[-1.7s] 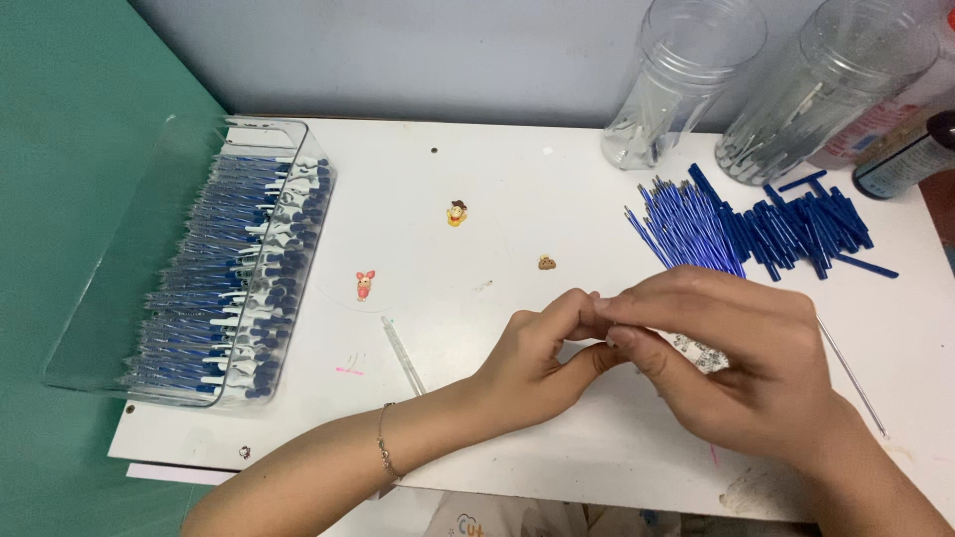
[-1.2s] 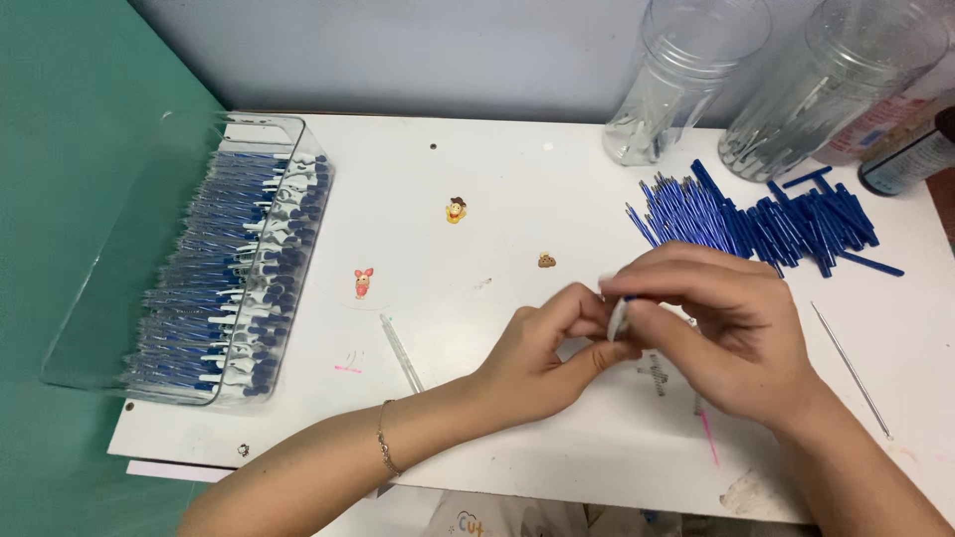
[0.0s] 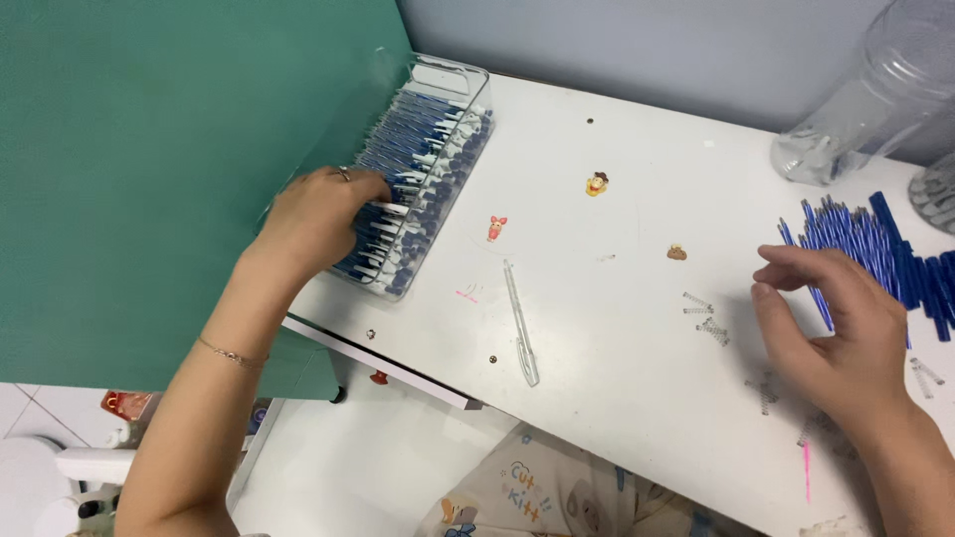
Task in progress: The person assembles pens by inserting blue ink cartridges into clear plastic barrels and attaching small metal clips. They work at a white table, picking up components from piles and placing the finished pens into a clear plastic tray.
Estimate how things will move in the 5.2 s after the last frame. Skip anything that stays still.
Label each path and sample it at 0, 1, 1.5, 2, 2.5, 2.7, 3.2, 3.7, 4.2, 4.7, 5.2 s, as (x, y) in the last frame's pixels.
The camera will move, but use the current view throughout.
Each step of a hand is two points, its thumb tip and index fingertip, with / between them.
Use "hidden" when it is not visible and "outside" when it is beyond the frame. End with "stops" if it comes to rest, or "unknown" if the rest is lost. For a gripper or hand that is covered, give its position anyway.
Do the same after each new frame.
clear pen barrel with white clip: (521, 324) (734, 309) (702, 296) (702, 266) (712, 362) (724, 352) (680, 229) (686, 241) (699, 241) (703, 252) (733, 283)
thin blue ink cartridge: hidden hidden hidden (798, 265) (790, 263) (786, 262) (776, 259) (774, 259) (833, 240) (812, 258) (838, 281)
left hand: (317, 220)/(383, 201) (698, 290)/(701, 294) (687, 305)/(680, 301) (693, 279)/(701, 269) (703, 358)/(706, 347) (718, 346)/(716, 335) (705, 240)/(708, 237) (705, 251)/(707, 247) (721, 275)/(713, 207) (711, 273)/(709, 219) (723, 294)/(755, 275)
right hand: (769, 287)/(764, 255) (816, 284)/(825, 288) (806, 281)/(819, 286) (796, 280)/(799, 265) (800, 281)/(797, 278) (815, 276)/(817, 274) (807, 266)/(792, 259) (806, 266)/(793, 259) (884, 253)/(857, 240) (891, 265)/(837, 254) (783, 319)/(755, 305)

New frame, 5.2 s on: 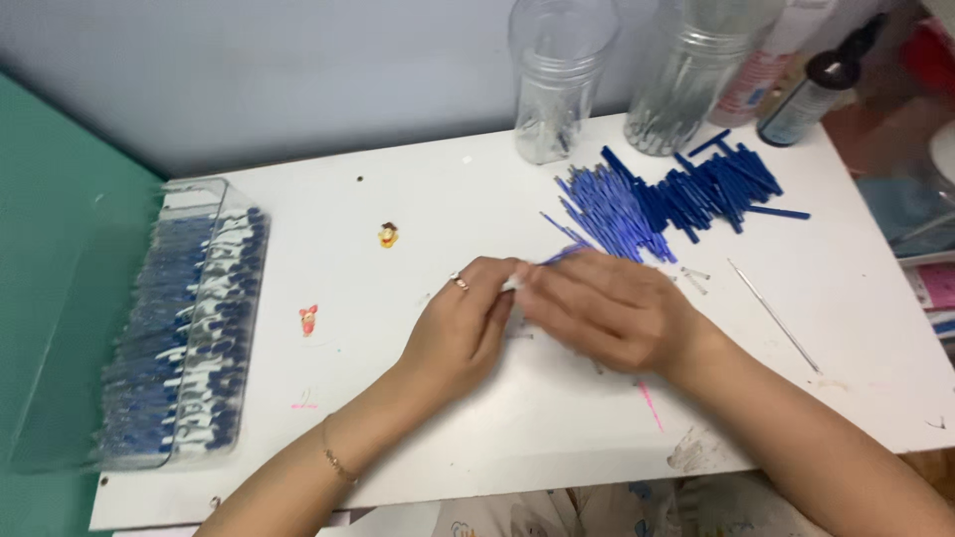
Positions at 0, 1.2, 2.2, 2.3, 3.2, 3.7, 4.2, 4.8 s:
clear pen barrel with white clip: (510, 283) (517, 312) (482, 302) (481, 301) (471, 304) (471, 264) (143, 294) hidden
dark blue pen plunger: (779, 212) (694, 238) hidden hidden hidden hidden hidden hidden
left hand: (509, 295)/(525, 267) (514, 324)/(520, 298) (506, 310)/(497, 273) (507, 311)/(500, 278) (499, 310)/(487, 295) (476, 284)/(477, 251) (76, 341)/(135, 278) (190, 355)/(206, 314)
right hand: (538, 308)/(512, 307) (722, 242)/(705, 221) (482, 260)/(400, 269) (485, 263)/(407, 281) (467, 290)/(400, 295) (545, 268)/(513, 189) (554, 232)/(534, 231) (544, 247)/(524, 247)

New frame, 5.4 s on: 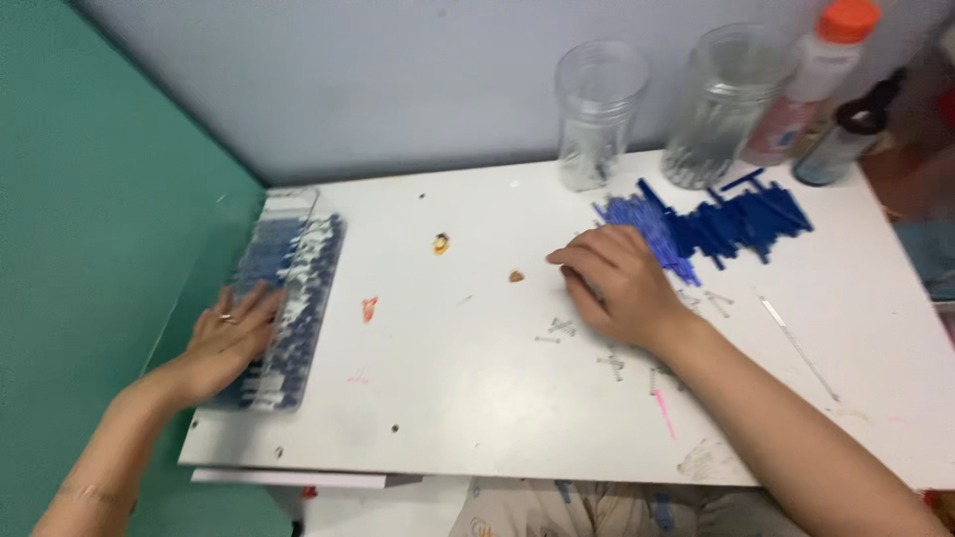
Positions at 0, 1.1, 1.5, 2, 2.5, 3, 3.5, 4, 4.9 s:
clear plastic jar: (598, 116) (547, 202) (579, 226) (659, 211) outside (944, 272) (804, 267) stops
bunch of clear pen barrels: (591, 157) (547, 218) (595, 241) (569, 250) (442, 308) (436, 325) (441, 321) (427, 315) (427, 315)
clear pen barrel with white clip: hidden hidden hidden hidden hidden hidden hidden (536, 253) (526, 281)
left hand: (273, 326)/(282, 290) (475, 176)/(481, 146) (499, 221)/(545, 227) (536, 230)/(526, 266) (413, 280)/(403, 315) (412, 318)/(393, 337) (393, 341)/(404, 336) (524, 270)/(495, 278) (514, 300)/(521, 294)
right hand: (572, 267)/(553, 262) (578, 241)/(652, 165) (577, 253)/(669, 159) (683, 234)/(833, 122) outside (857, 320)/(954, 314) (780, 347)/(876, 343) (792, 214)/(776, 219) (754, 220)/(757, 220)

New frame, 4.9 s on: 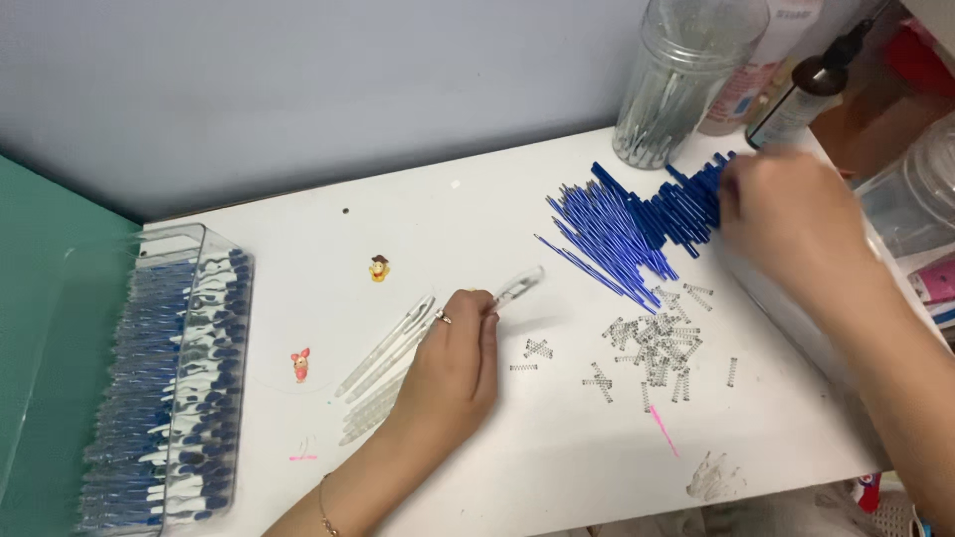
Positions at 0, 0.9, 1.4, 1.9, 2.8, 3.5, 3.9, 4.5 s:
clear pen barrel with white clip: (497, 298) (534, 351) (531, 338) (521, 329) (512, 312) (518, 315) (504, 304) (497, 297)
thin blue ink cartridge: hidden hidden (599, 281) (606, 316) (596, 312) (581, 318) (575, 317) (573, 320)
left hand: (487, 324)/(492, 314) (519, 358)/(526, 350) (515, 351)/(519, 348) (502, 340)/(504, 338) (498, 330)/(500, 326) (505, 332)/(508, 328) (510, 333)/(520, 337) (521, 343)/(519, 341)
right hand: (728, 195)/(729, 193) (660, 258)/(681, 277) (647, 273)/(645, 277) (633, 307)/(633, 309) (636, 296)/(633, 304) (618, 313)/(613, 311) (616, 306)/(595, 305) (600, 314)/(594, 308)

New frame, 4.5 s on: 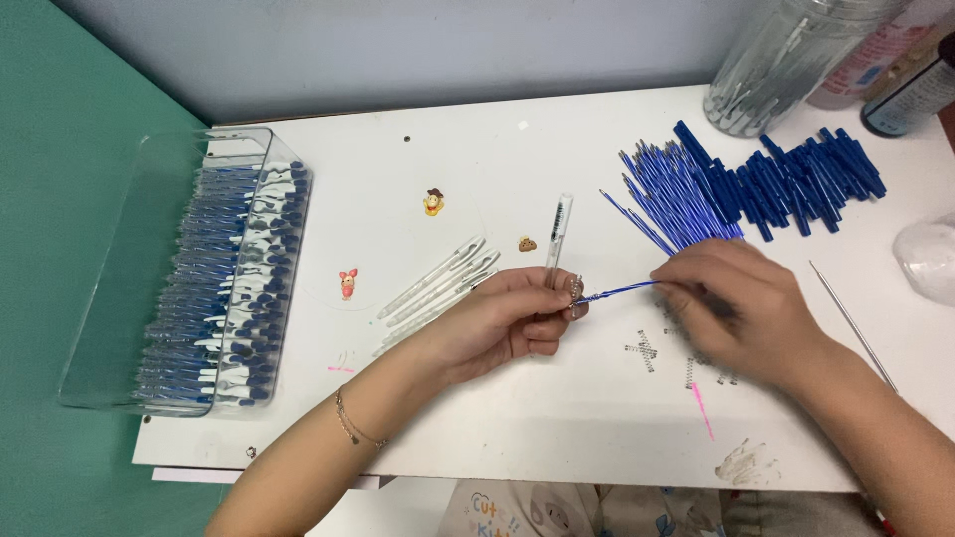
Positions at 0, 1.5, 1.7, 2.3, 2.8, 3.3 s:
clear pen barrel with white clip: (555, 251) (582, 286) (587, 292) (584, 295) (582, 281) (594, 309)
thin blue ink cartridge: (630, 288) (614, 310) (613, 317) (617, 303) (613, 306) hidden
small metal spring: (585, 298) (595, 312) (595, 320) (596, 313) (597, 307) hidden
left hand: (572, 302)/(570, 300) (580, 296)/(576, 301) (578, 301)/(576, 298) (577, 301)/(577, 306) (592, 311)/(592, 294) (585, 312)/(597, 304)
right hand: (661, 286)/(656, 279) (614, 307)/(614, 307) (614, 312)/(621, 313) (617, 302)/(618, 300) (619, 301)/(616, 302) (628, 307)/(615, 319)

